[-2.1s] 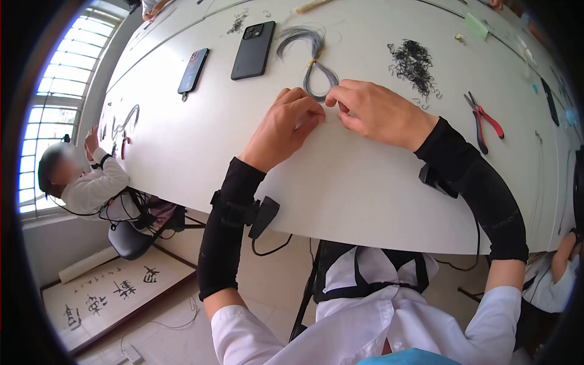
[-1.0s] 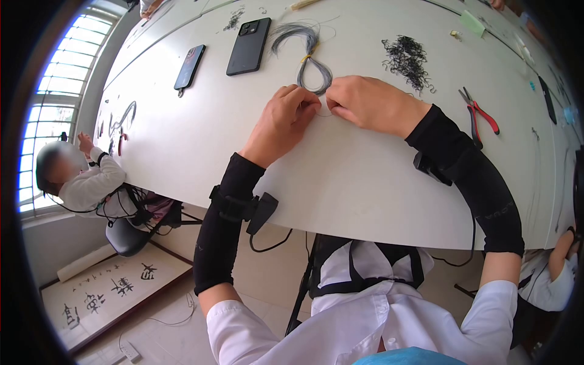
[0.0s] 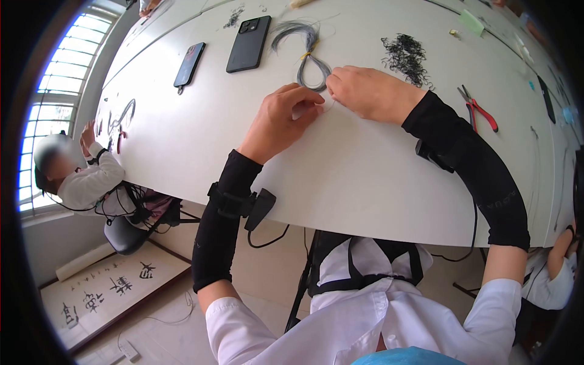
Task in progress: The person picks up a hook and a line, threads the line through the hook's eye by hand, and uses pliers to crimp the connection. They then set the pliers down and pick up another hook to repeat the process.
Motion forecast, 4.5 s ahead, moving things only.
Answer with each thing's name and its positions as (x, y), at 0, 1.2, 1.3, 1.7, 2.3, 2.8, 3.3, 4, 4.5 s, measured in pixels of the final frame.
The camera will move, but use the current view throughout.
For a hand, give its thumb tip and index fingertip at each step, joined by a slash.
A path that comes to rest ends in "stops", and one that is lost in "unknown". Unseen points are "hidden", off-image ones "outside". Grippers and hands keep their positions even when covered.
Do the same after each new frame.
single thin strand of fishing line: (329, 106) (305, 113) (304, 120) (304, 119) (302, 105) (367, 216) (433, 117) (457, 110) (440, 122)
left hand: (317, 111)/(318, 104) (297, 48)/(295, 58) (301, 45)/(295, 53) (300, 62)/(289, 68) (306, 51)/(296, 61) (306, 47)/(298, 46) (344, 43)/(342, 36) (407, 88)/(404, 86) (418, 61)/(424, 75)
right hand: (340, 94)/(343, 90) (301, 85)/(307, 87) (303, 88)/(308, 89) (316, 108)/(323, 101) (301, 95)/(307, 101) (388, 230)/(385, 229) (474, 91)/(465, 97) (505, 45)/(494, 43) (442, 102)/(444, 109)

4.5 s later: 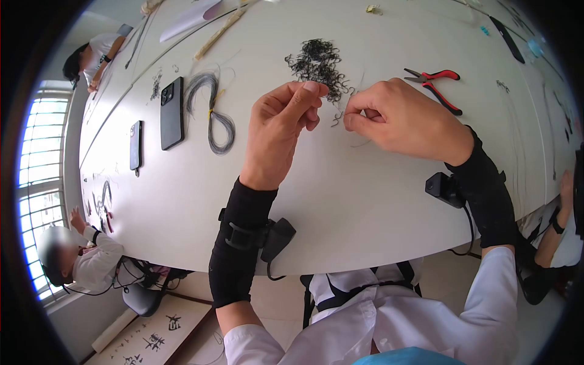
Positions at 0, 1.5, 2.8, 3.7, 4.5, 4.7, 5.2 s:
single thin strand of fishing line: (360, 144) (390, 110) (391, 131) (384, 128) (378, 128) (375, 129) (370, 132)
small black fishing hook: hidden (329, 94) (333, 79) (335, 79) (332, 68) stops
left hand: (309, 84)/(325, 95) (322, 94)/(329, 83) (332, 90)/(332, 76) (331, 85)/(328, 80) (318, 72)/(330, 70) stops
right hand: (356, 119)/(365, 123) (419, 7)/(404, 18) (340, 75)/(342, 84) (347, 74)/(341, 89) (343, 69)/(340, 84) (339, 73)/(337, 90) (330, 91)/(328, 103)

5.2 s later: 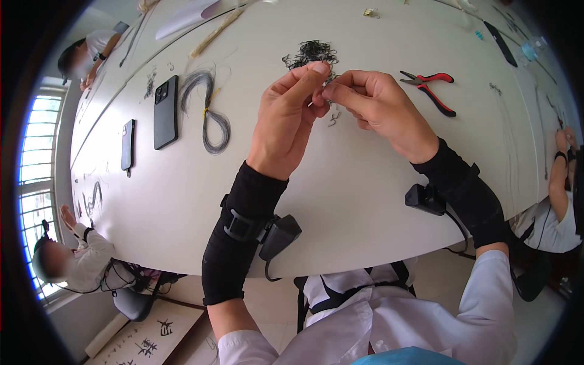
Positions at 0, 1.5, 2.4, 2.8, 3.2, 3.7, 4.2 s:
single thin strand of fishing line: (370, 131) (383, 127) (381, 129) (394, 108) (358, 94) (381, 75) (376, 76)
small black fishing hook: (329, 69) (341, 71) (340, 72) (315, 54) (251, 153) (321, 93) (338, 86)
left hand: (318, 68)/(329, 71) (327, 67)/(336, 83) (327, 68)/(337, 84) (302, 60)/(316, 67) (251, 151)/(248, 152) (319, 101)/(320, 103) (329, 92)/(326, 86)
right hand: (331, 90)/(328, 102) (349, 63)/(345, 63) (347, 68)/(342, 60) (371, 56)/(351, 52) (482, 10)/outside (417, 40)/(385, 29) (419, 87)/(387, 57)

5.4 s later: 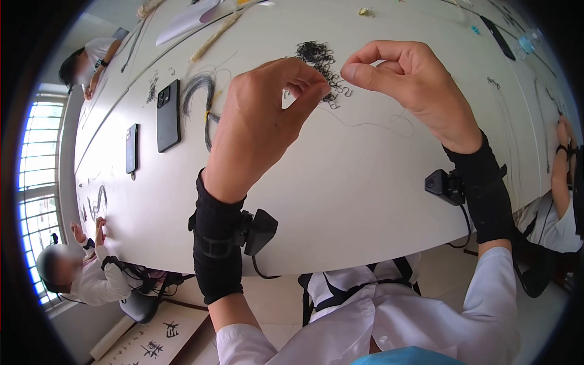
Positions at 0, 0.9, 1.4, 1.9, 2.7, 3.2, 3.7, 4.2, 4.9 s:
single thin strand of fishing line: (370, 124) (371, 126) (371, 125) (373, 125) (375, 124) (376, 127) (375, 127) (375, 126) (354, 120)
small black fishing hook: (329, 87) (337, 90) (339, 91) (342, 91) (342, 87) (343, 84) (344, 82) (340, 81) (323, 71)
left hand: (324, 90)/(317, 82) (329, 96)/(325, 88) (327, 96)/(327, 87) (328, 97)/(331, 89) (330, 96)/(333, 87) (331, 96)/(334, 86) (330, 89)/(332, 80) (330, 90)/(329, 82) (317, 79)/(315, 69)
right hand: (347, 74)/(346, 74) (346, 87)/(345, 85) (349, 93)/(350, 92) (345, 91)/(345, 95) (348, 85)/(347, 91) (349, 86)/(349, 95) (347, 82)/(349, 92) (349, 75)/(349, 80) (346, 85)/(349, 78)

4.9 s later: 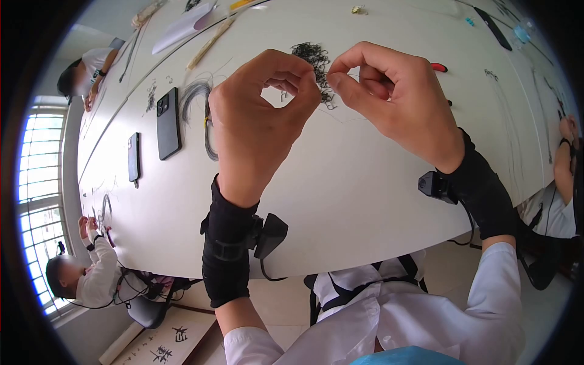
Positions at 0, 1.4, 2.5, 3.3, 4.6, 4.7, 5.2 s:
single thin strand of fishing line: (349, 120) (367, 126) (358, 117) (367, 124) (363, 113) (363, 112) (354, 116)
small black fishing hook: (315, 73) (330, 80) (327, 80) (326, 73) (342, 79) (343, 79) (326, 69)
left hand: (309, 81)/(307, 71) (325, 90)/(321, 81) (318, 91)/(318, 80) (319, 87)/(315, 73) (331, 85)/(328, 79) (331, 84)/(329, 79) (316, 74)/(311, 65)
right hand: (338, 85)/(341, 78) (338, 71)/(336, 70) (337, 79)/(341, 77) (334, 73)/(330, 82) (340, 67)/(341, 67) (341, 66)/(342, 68) (331, 83)/(335, 81)

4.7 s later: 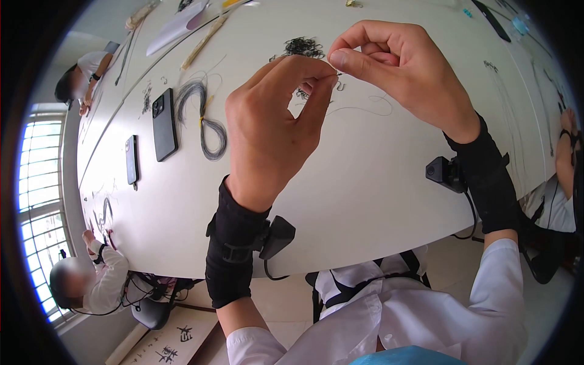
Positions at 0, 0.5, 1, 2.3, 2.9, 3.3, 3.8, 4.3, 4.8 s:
single thin strand of fishing line: (360, 109) (351, 112) (356, 108) (345, 113) (359, 106) (336, 127) (352, 126) (346, 126) (333, 131)
small black fishing hook: (339, 74) (320, 64) (335, 73) (320, 66) (332, 67) (312, 61) (329, 63) (319, 64) (316, 69)
left hand: (326, 80)/(323, 74) (310, 69)/(303, 61) (324, 80)/(321, 75) (311, 71)/(307, 68) (326, 78)/(318, 73) (309, 71)/(300, 64) (322, 75)/(317, 69) (315, 71)/(308, 66) (311, 76)/(306, 71)
right hand: (335, 61)/(337, 62) (326, 79)/(330, 76) (340, 67)/(341, 61) (338, 84)/(342, 75) (333, 70)/(333, 71) (324, 76)/(316, 74) (337, 61)/(331, 75) (330, 64)/(326, 74) (327, 76)/(332, 69)

